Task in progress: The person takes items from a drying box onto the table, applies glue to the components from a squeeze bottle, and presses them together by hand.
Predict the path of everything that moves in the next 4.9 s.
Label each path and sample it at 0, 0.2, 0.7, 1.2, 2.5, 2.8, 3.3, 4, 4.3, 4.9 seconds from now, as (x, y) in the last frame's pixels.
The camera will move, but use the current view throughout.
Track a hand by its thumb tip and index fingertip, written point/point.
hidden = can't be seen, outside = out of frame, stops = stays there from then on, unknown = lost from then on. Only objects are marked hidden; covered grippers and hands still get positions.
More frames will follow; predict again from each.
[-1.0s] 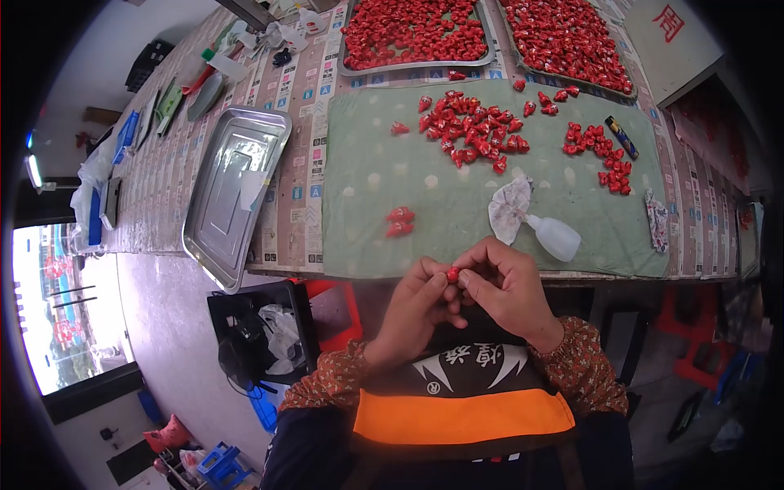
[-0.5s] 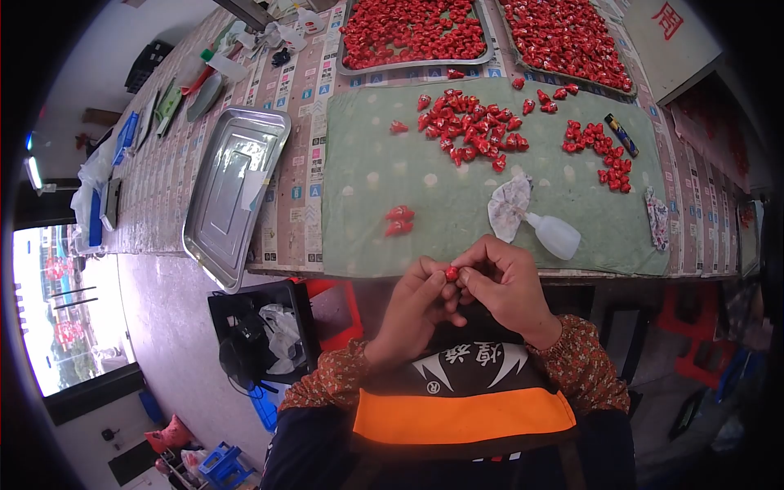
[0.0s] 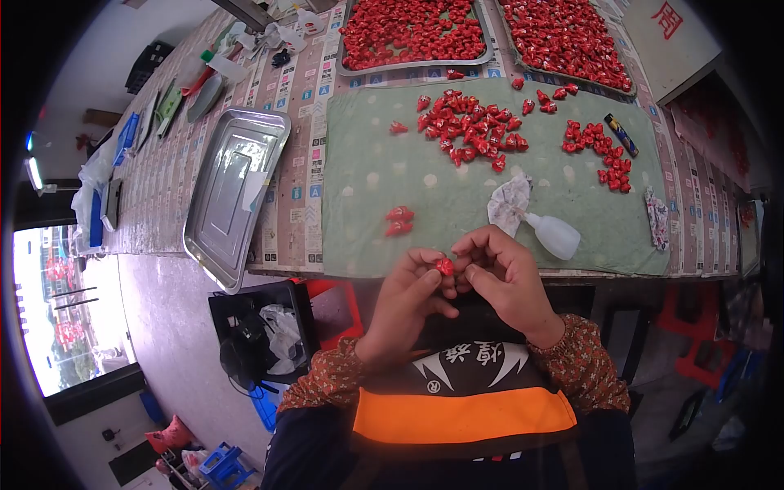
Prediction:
small red figurine: (445, 266) (445, 267) (444, 269) (446, 272) (446, 282) (448, 283) (447, 283) (449, 282) (452, 283) (477, 280)
left hand: (433, 270)/(440, 262) (437, 275)/(433, 257) (428, 273)/(429, 263) (431, 280)/(427, 272) (437, 291)/(435, 269) (435, 286)/(435, 273) (434, 284)/(435, 273) (440, 286)/(441, 272) (441, 283)/(442, 273) (460, 280)/(459, 270)
right hand: (468, 269)/(462, 254) (466, 277)/(465, 262) (463, 274)/(464, 268) (463, 281)/(467, 277) (470, 283)/(469, 275) (468, 286)/(468, 279) (468, 281)/(469, 277) (472, 283)/(471, 277) (475, 284)/(481, 278) (494, 285)/(499, 274)

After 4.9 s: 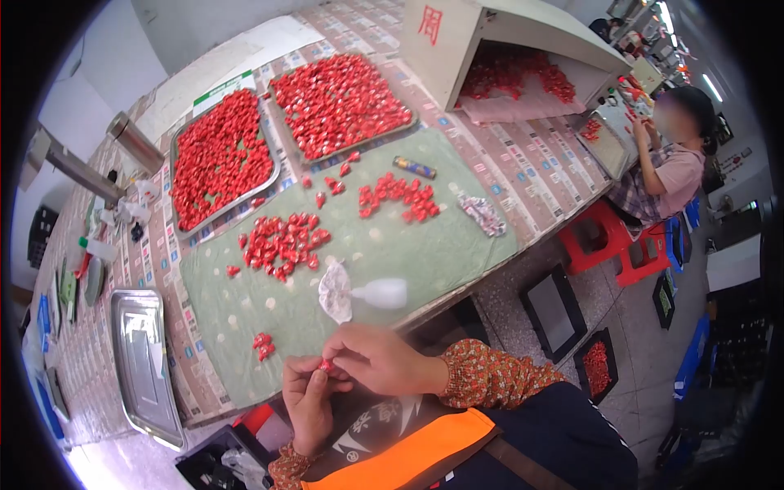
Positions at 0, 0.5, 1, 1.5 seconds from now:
small red figurine: (327, 365) (297, 352) (191, 349) (159, 321)
left hand: (317, 371)/(315, 363) (309, 373)/(283, 341) (190, 357)/(187, 351) (153, 323)/(154, 323)
right hand: (339, 363)/(336, 354) (505, 211)/(508, 202) (513, 207)/(511, 200) (509, 206)/(508, 200)

